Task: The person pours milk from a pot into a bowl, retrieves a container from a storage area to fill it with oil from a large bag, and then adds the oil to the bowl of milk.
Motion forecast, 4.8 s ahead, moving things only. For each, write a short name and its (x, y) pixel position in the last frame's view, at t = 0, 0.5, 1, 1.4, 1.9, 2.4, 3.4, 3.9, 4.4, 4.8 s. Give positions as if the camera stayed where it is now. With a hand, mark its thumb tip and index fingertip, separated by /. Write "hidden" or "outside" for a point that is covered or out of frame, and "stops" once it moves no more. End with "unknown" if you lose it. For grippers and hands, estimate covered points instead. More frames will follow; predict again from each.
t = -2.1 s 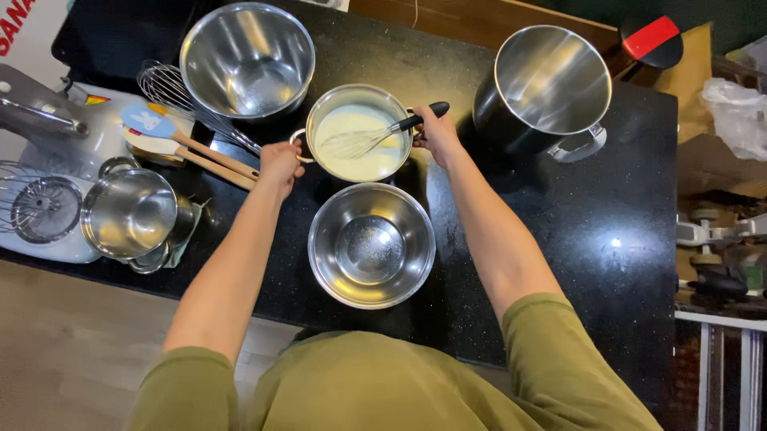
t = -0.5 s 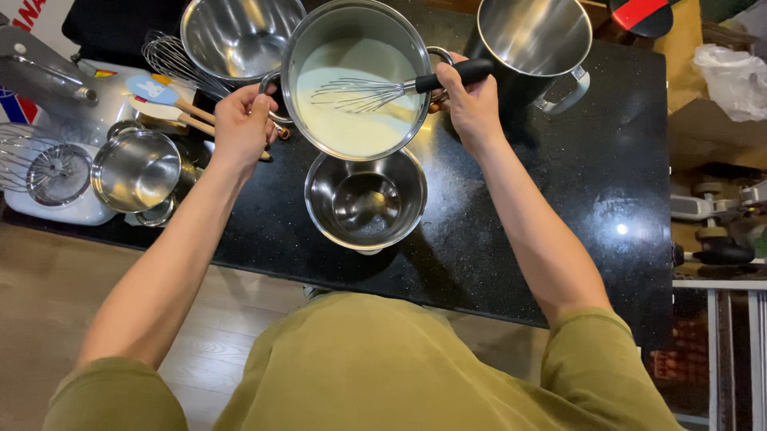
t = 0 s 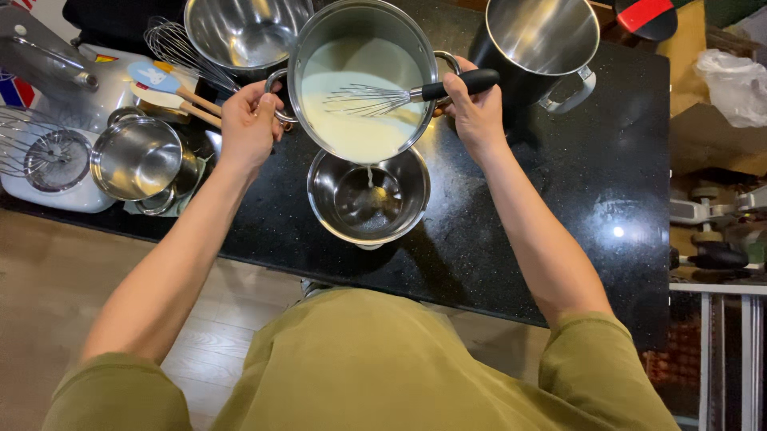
left hand: (272, 92)/(282, 87) (271, 96)/(281, 93) (268, 101)/(278, 95) (267, 103)/(277, 97) stops

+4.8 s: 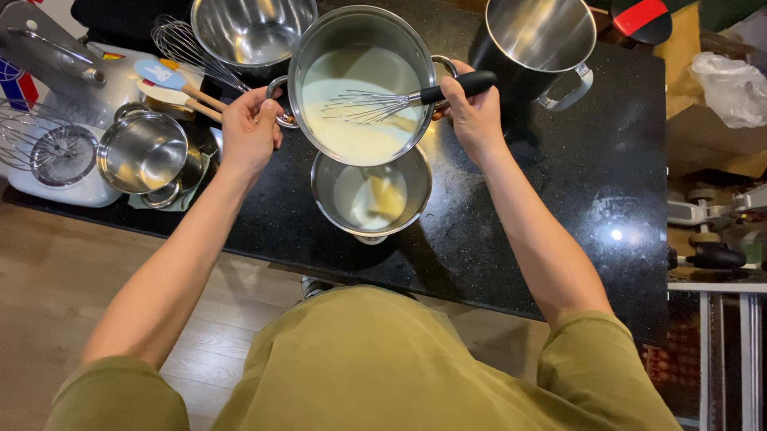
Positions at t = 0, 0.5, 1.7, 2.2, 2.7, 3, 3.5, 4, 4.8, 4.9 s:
steel two-handled pot of milk: (362, 86) (360, 87) outside outside outside outside stops
black-handled wire whisk: (411, 98) (409, 97) outside outside outside outside stops
left hand: (273, 99)/(281, 94) (271, 92)/(279, 99) outside outside outside outside outside (291, 145)/(289, 147) (314, 212)/(313, 220) (309, 209)/(310, 216)
right hand: (443, 78)/(444, 65) (444, 70)/(449, 72) outside outside outside outside outside (391, 90)/(381, 105) (437, 282)/(440, 280) (432, 280)/(436, 276)

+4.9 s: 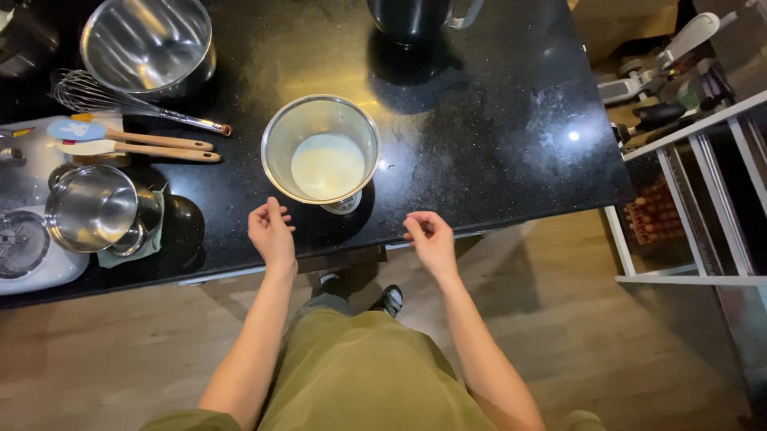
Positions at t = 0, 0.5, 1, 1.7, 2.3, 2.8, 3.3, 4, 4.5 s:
left hand: (270, 200)/(274, 207) (262, 185)/(268, 195) (282, 186)/(284, 195) (276, 184)/(282, 196) (278, 188)/(285, 198) (226, 248)/(237, 256) outside outside outside
right hand: (408, 220)/(410, 216) (386, 212)/(387, 209) (394, 178)/(397, 171) (393, 169)/(398, 170) (398, 147)/(401, 147) (254, 207)/(255, 205) outside outside outside

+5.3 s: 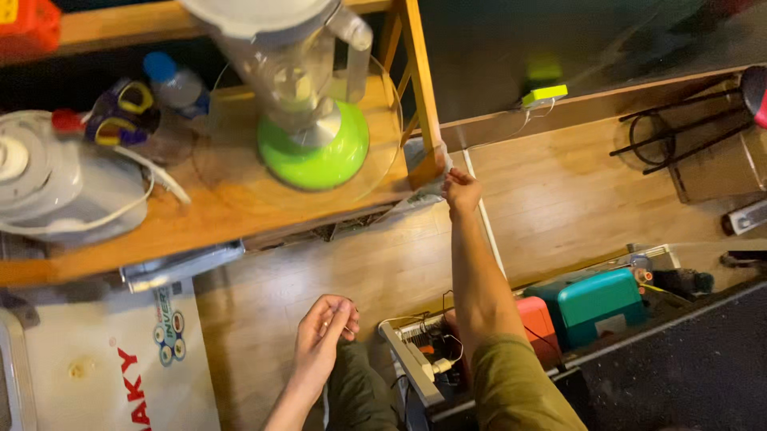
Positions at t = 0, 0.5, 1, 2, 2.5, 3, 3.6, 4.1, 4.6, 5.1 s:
left hand: (346, 306)/(353, 315) (335, 325)/(342, 333) outside unknown
right hand: (445, 175)/(448, 171) (459, 201)/(469, 189) outside unknown

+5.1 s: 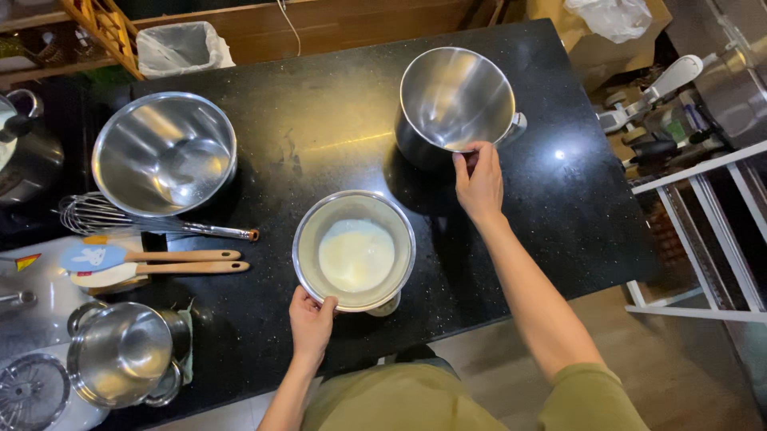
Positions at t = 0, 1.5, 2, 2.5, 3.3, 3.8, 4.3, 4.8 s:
tall steel mixer bowl with handle: (454, 105) (436, 132) stops
clear pitcher with white lid: hidden hidden hidden hidden outside outside (24, 121) outside
left hand: (334, 297)/(324, 288) (316, 360)/(319, 364) outside outside outside outside outside outside
right hand: (459, 157)/(467, 150) (387, 346)/(387, 315) outside outside outside outside (30, 118)/(30, 121) outside

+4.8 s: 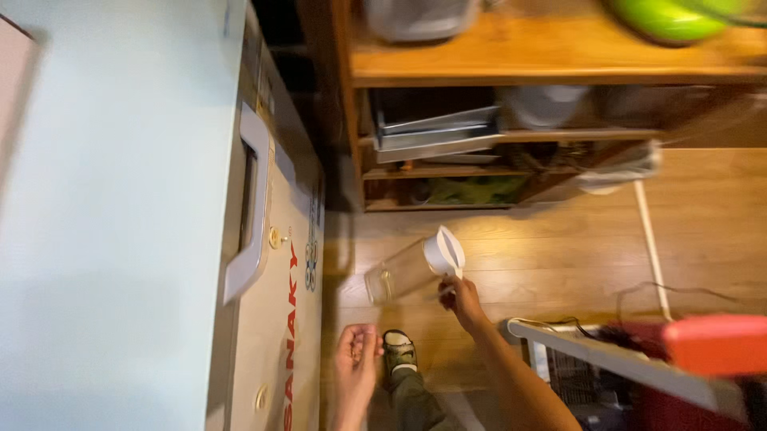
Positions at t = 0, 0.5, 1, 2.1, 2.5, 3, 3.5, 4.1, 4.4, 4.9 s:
clear pitcher with white lid: (416, 266) outside hidden hidden hidden outside outside outside outside outside
left hand: (371, 331)/(376, 335) outside unknown
right hand: (445, 280)/(443, 289) outside unknown

